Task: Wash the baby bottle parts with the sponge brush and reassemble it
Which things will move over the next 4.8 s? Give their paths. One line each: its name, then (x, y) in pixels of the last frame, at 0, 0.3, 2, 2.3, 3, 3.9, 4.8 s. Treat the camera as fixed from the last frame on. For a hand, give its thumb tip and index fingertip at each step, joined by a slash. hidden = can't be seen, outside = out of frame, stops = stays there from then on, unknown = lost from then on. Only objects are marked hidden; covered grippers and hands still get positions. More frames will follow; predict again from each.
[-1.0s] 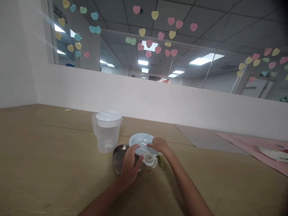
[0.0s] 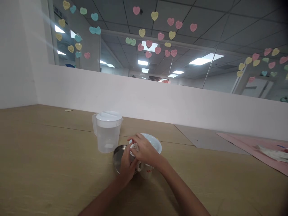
translucent plastic pitcher with white lid: (108, 132) (108, 132) (108, 132) hidden hidden (119, 131) (120, 132)
white bottle screw collar: (134, 148) (134, 153) (142, 143) (141, 148) stops
left hand: (138, 154)/(135, 145) (138, 154)/(136, 145) (131, 145)/(112, 135) unknown
right hand: (135, 148)/(127, 142) (132, 147)/(131, 149) (141, 147)/(139, 138) (142, 154)/(138, 143) (161, 145)/(159, 145) (163, 146)/(159, 149) (162, 146)/(159, 153)

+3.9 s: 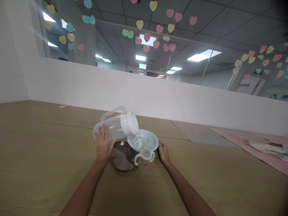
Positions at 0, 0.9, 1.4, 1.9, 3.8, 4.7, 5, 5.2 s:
translucent plastic pitcher with white lid: (116, 127) (117, 128) (123, 130) (129, 132) (105, 124) (105, 128) stops
yellow sponge brush with green handle: (157, 155) (157, 155) (157, 155) (157, 155) (156, 157) (157, 132) (150, 131) (146, 136)
clear bottle nipple with straw: hidden hidden hidden hidden hidden (143, 139) (133, 140) (134, 140)
right hand: (159, 141)/(156, 144) (159, 141)/(155, 148) (159, 141)/(156, 148) (159, 141)/(157, 149) (156, 150)/(157, 153) (165, 140)/(162, 140) (160, 140)/(157, 142) (157, 143)/(156, 148)

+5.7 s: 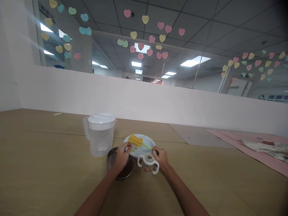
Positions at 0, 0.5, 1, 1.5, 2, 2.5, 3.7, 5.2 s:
yellow sponge brush with green handle: (142, 143) (146, 137) (141, 149) (144, 146) (143, 146) (145, 147) (147, 141) (146, 139)
clear bottle nipple with straw: (128, 147) (127, 140) (128, 138) (122, 136) (122, 146) hidden (131, 143) (131, 141)
left hand: (131, 146)/(133, 147) (129, 143)/(130, 143) (130, 142)/(130, 140) (123, 138)/(125, 138) (120, 147)/(120, 148) (128, 146)/(128, 148) (131, 144)/(131, 142) (132, 142)/(131, 141)
right hand: (153, 150)/(154, 156) (156, 146)/(154, 150) (152, 149)/(154, 156) (156, 147)/(157, 152) (154, 146)/(155, 148) (159, 141)/(158, 146) (164, 138)/(161, 145) (159, 140)/(158, 143)

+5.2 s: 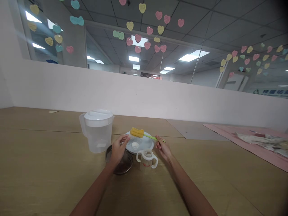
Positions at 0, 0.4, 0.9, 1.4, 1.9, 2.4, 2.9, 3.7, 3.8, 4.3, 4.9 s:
yellow sponge brush with green handle: (144, 134) (145, 133) (143, 135) (150, 139) (149, 142) (150, 141) (149, 141) (145, 142) stops
clear bottle nipple with straw: (129, 137) (128, 136) (127, 137) (124, 144) hidden hidden hidden hidden hidden hidden hidden
left hand: (129, 139)/(129, 137) (128, 138)/(128, 135) (128, 139)/(127, 137) (122, 146)/(124, 149) (126, 154)/(125, 156) (127, 154)/(124, 156) (130, 148)/(130, 149) (134, 148)/(133, 149) (133, 148)/(132, 149) (133, 147)/(130, 149) (132, 146)/(130, 147)
right hand: (157, 135)/(156, 139) (156, 136)/(155, 139) (156, 136)/(155, 139) (164, 134)/(162, 138) (163, 135)/(161, 139) (165, 135)/(163, 139) (161, 135)/(159, 140) stops

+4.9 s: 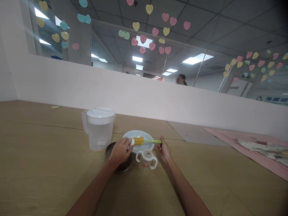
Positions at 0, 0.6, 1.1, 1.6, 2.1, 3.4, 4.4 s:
yellow sponge brush with green handle: (146, 141) (147, 142) (149, 143) (148, 141) (148, 142) (152, 139) (152, 142)
white bottle screw collar: (131, 142) (132, 141) (131, 140) (132, 140) (131, 139) (137, 145) (129, 150)
left hand: (132, 146)/(130, 146) (132, 146)/(132, 139) (132, 144)/(131, 136) (132, 144)/(132, 136) (132, 142)/(131, 135) (136, 150)/(137, 140) (130, 151)/(126, 153)
right hand: (161, 135)/(158, 141) (162, 136)/(161, 141) (164, 135)/(162, 141) (164, 135)/(162, 141) (164, 136)/(161, 141) (166, 136)/(164, 142) (167, 139)/(165, 143)

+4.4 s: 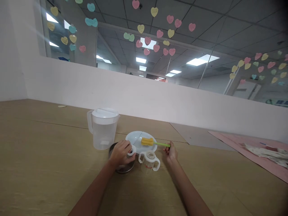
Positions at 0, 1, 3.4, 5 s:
white bottle screw collar: (132, 151) (129, 154) (128, 155) hidden
left hand: (133, 152)/(129, 153) (133, 157)/(126, 155) (126, 152)/(125, 153) (135, 148)/(135, 148)
right hand: (170, 141)/(168, 144) (170, 142)/(169, 145) (170, 141)/(168, 145) (165, 139)/(162, 144)

